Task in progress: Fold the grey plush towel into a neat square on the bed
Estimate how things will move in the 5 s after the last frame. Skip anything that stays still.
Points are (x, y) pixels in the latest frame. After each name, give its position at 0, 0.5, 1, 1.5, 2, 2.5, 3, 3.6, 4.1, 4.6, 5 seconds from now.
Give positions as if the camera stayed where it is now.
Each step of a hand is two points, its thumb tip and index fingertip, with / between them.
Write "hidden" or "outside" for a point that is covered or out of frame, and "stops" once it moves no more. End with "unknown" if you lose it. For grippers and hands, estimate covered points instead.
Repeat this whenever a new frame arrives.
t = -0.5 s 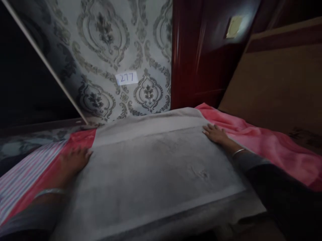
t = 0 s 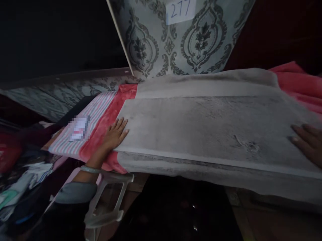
grey plush towel: (206, 131) (198, 131) (195, 129) (180, 127) (173, 123) (173, 119) (175, 121) (178, 124) (195, 130) (192, 133) (187, 129)
left hand: (128, 130)/(128, 120) (130, 150)/(131, 140) (150, 153)/(156, 145) (148, 150)/(153, 146) (158, 151)/(173, 146) (189, 152)/(194, 142) (183, 151)/(194, 148) (176, 139)/(176, 126) (150, 146)/(145, 132) (151, 124)/(148, 114) (132, 114)/(129, 109)

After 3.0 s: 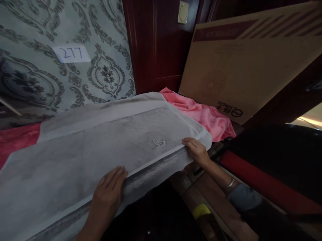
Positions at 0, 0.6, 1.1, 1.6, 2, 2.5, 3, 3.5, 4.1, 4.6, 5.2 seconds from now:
grey plush towel: (98, 157) (107, 157) (126, 153) (124, 158) (122, 155) (122, 156) (133, 150) (144, 144) (144, 146) (147, 145) (143, 146)
left hand: (117, 183)/(128, 173) (109, 175)/(106, 159) (76, 205)/(64, 190) (69, 175)/(65, 162) (35, 174)/(29, 169) outside unknown
right hand: (187, 145)/(180, 144) (172, 138)/(170, 128) unknown

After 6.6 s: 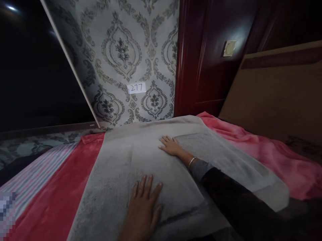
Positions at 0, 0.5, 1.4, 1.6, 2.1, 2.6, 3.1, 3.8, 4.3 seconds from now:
left hand: (155, 204)/(162, 185) (152, 186)/(154, 168) (148, 142)/(144, 138) (160, 152)/(162, 146) (173, 148)/(172, 140) (167, 144)/(163, 137) (159, 173)/(156, 158) (151, 230)/(154, 208) (148, 234)/(155, 215)
right hand: (159, 146)/(159, 139) (150, 195)/(143, 176) (150, 205)/(141, 186) (158, 204)/(149, 186) (165, 212)/(156, 187) (165, 202)/(157, 184) (166, 178)/(161, 165) (154, 196)/(146, 183) (169, 181)/(165, 167)

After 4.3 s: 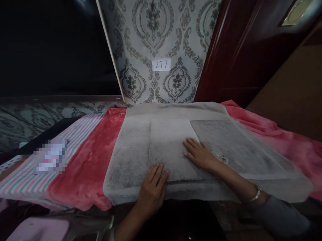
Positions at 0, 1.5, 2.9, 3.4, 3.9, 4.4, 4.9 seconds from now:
grey plush towel: (200, 149) (197, 151) (179, 145) (179, 150) (180, 150) (182, 153) (180, 154)
left hand: (161, 183)/(169, 172) (152, 133)/(150, 128) unknown
right hand: (181, 153)/(178, 142) (179, 154)/(177, 141) (166, 163)/(155, 150) (152, 162)/(152, 146) (155, 169)/(154, 150) (165, 184)/(160, 165) (160, 149)/(159, 138)

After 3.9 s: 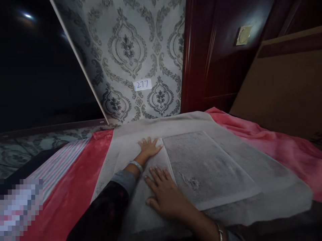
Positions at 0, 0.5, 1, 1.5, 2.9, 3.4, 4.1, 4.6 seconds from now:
grey plush towel: (174, 171) (176, 175) (174, 176) (168, 170) (172, 175) (161, 176) (159, 176) (156, 175)
left hand: (162, 144)/(156, 138) (155, 137)/(152, 133) (141, 159)/(138, 149) (140, 155)/(138, 147) (155, 135)/(157, 136) (147, 151)/(147, 149) (144, 160)/(146, 156) (140, 152)/(137, 154)
right hand: (146, 203)/(144, 178) (159, 224)/(152, 197) (151, 175)/(149, 160) (210, 158)/(206, 147) (190, 143)/(181, 138) (140, 189)/(139, 172) (144, 211)/(135, 199) (138, 218)/(131, 210)

